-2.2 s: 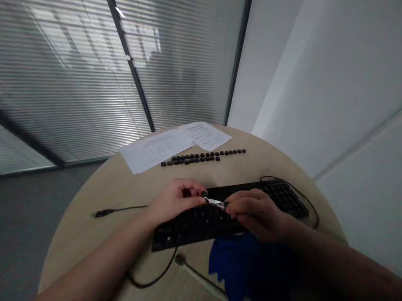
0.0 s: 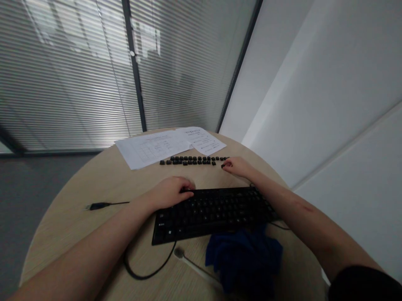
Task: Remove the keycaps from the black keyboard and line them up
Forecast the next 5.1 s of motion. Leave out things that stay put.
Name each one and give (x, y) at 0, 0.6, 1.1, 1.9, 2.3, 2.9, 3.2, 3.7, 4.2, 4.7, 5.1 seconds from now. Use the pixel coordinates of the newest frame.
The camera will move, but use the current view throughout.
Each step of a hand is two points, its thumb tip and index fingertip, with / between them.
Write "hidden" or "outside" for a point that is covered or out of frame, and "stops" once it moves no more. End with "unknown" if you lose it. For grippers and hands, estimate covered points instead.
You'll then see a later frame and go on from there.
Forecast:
keycap puller with metal prongs: hidden hidden hidden (246, 181) (244, 185) (241, 187) (240, 188) (240, 190) (241, 191) (244, 184) (239, 193)
black keycap: hidden hidden hidden hidden hidden hidden hidden hidden hidden (232, 184) (221, 192)
left hand: (192, 194)/(193, 195) (191, 195)/(192, 195) (191, 195)/(192, 196) (191, 194)/(191, 195) (192, 194)/(191, 195) (192, 194)/(192, 195) (191, 194)/(191, 195) (191, 194)/(191, 195) (192, 193)/(191, 194) (191, 194)/(191, 195) (208, 193)/(211, 186)
right hand: (224, 169)/(223, 168) (221, 164)/(220, 164) (241, 146)/(233, 151) (246, 175)/(245, 179) (243, 177)/(243, 183) (240, 178)/(240, 186) (237, 182)/(239, 190) (237, 187)/(239, 194) (242, 184)/(240, 192) (250, 177)/(244, 183) (245, 195)/(238, 196)

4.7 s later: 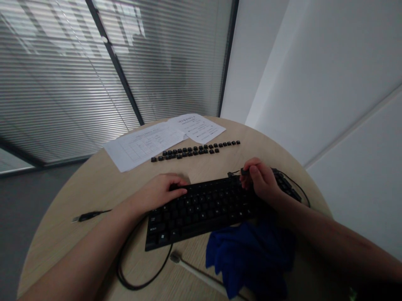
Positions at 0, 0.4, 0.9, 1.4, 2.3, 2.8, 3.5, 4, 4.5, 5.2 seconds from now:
keycap puller with metal prongs: (243, 172) (235, 186) (223, 198) (222, 196) (236, 191) hidden hidden hidden hidden (259, 163)
black keycap: (230, 175) (214, 188) (203, 196) (201, 192) (193, 181) (210, 200) (226, 149) (223, 149) stops
left hand: (185, 190)/(188, 190) (200, 190)/(205, 180) (202, 199)/(204, 196) (201, 196)/(202, 193) (191, 186)/(195, 180) (208, 207)/(214, 203) (193, 188)/(196, 185) (191, 187)/(193, 189) (190, 188)/(192, 189) (187, 189)/(190, 189)
right hand: (249, 165)/(245, 171) (242, 189)/(235, 189) (234, 205)/(227, 207) (231, 203)/(226, 207) (245, 194)/(236, 197) (219, 205)/(211, 198) (229, 152)/(225, 150) (224, 151)/(221, 149) (223, 151)/(220, 148) (255, 147)/(253, 161)

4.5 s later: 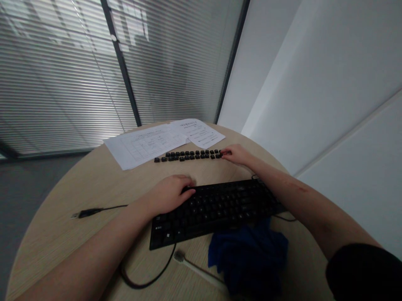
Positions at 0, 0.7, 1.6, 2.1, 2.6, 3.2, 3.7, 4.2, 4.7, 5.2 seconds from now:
keycap puller with metal prongs: hidden (259, 170) (252, 171) (252, 177) (250, 177) (250, 180) (249, 184) (250, 185) (248, 185) (246, 184)
right hand: (223, 157)/(220, 154) (257, 156)/(253, 168) (253, 167)/(253, 171) (253, 169)/(253, 176) (248, 170)/(251, 177) (246, 176)/(250, 184) (244, 182)/(248, 187) (244, 180)/(248, 185) (245, 182)/(247, 187) (243, 184)/(243, 189)

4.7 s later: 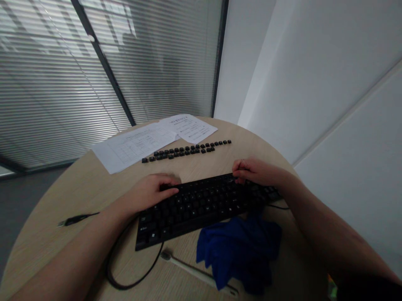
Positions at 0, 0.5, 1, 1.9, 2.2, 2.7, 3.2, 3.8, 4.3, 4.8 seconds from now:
keycap puller with metal prongs: (237, 178) (234, 177) (242, 179) (237, 180) (219, 199) (210, 218) (210, 216) (221, 222) hidden hidden
wide black keycap: hidden hidden hidden (222, 177) (197, 202) (194, 209) (190, 205) (188, 193) (200, 222) (210, 237)
left hand: (178, 189)/(180, 189) (177, 189)/(178, 189) (178, 190)/(179, 191) (181, 187)/(183, 179) (190, 205)/(200, 180) (191, 217)/(198, 206) (190, 212)/(194, 201) (183, 197)/(188, 187) (192, 218)/(194, 215) (202, 230)/(203, 229)
right hand: (233, 175)/(236, 180) (231, 178)/(232, 182) (240, 174)/(241, 184) (243, 183)/(237, 187) (232, 203)/(220, 208) (222, 231)/(212, 233) (221, 234)/(211, 233) (236, 249)/(219, 241) (230, 227)/(217, 221) unknown

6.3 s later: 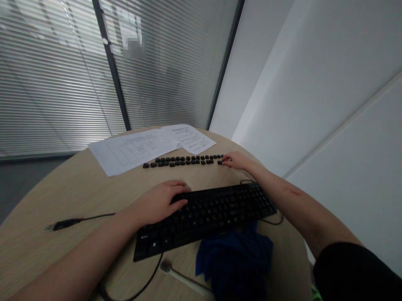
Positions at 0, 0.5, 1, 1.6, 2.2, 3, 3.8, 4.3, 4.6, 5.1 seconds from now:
keycap puller with metal prongs: hidden hidden hidden (267, 164) (246, 164) (245, 173) (246, 174) (243, 182) (243, 183) (239, 184)
left hand: (186, 199)/(192, 194) (186, 200)/(191, 193) (186, 200)/(192, 194) (185, 198)/(192, 190) (177, 198)/(186, 190) (134, 195)/(115, 212) (159, 185)/(144, 199) (161, 183)/(143, 199) (161, 185)/(145, 198) (165, 186)/(151, 199)
right hand: (223, 163)/(222, 162) (220, 162)/(218, 159) (219, 162)/(217, 160) (272, 147)/(255, 157) (247, 166)/(245, 163) (244, 168)/(244, 171) (244, 168)/(244, 173) (239, 181)/(239, 184) (239, 183)/(240, 186) (234, 177)/(236, 185)

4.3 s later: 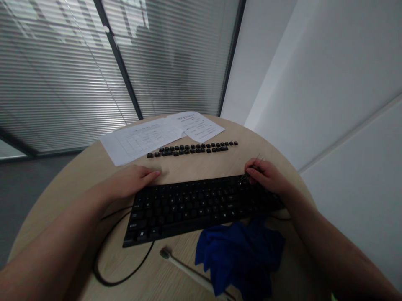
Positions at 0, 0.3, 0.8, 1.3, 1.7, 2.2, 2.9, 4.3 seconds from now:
keycap puller with metal prongs: (250, 171) (249, 172) (245, 174) (247, 177) (247, 176) (246, 176) (247, 177) (220, 184)
left hand: (162, 172)/(146, 187) (162, 174)/(148, 187) (166, 175)/(153, 188) (168, 179)/(156, 189) (169, 180)/(156, 190) (170, 181)/(156, 191) (169, 180)/(155, 190) (194, 195)/(202, 178)
right hand: (245, 171)/(246, 173) (244, 173)/(246, 175) (240, 166)/(242, 174) (245, 173)/(244, 178) (246, 171)/(245, 177) (245, 171)/(244, 176) (247, 173)/(245, 176) (225, 184)/(220, 182)

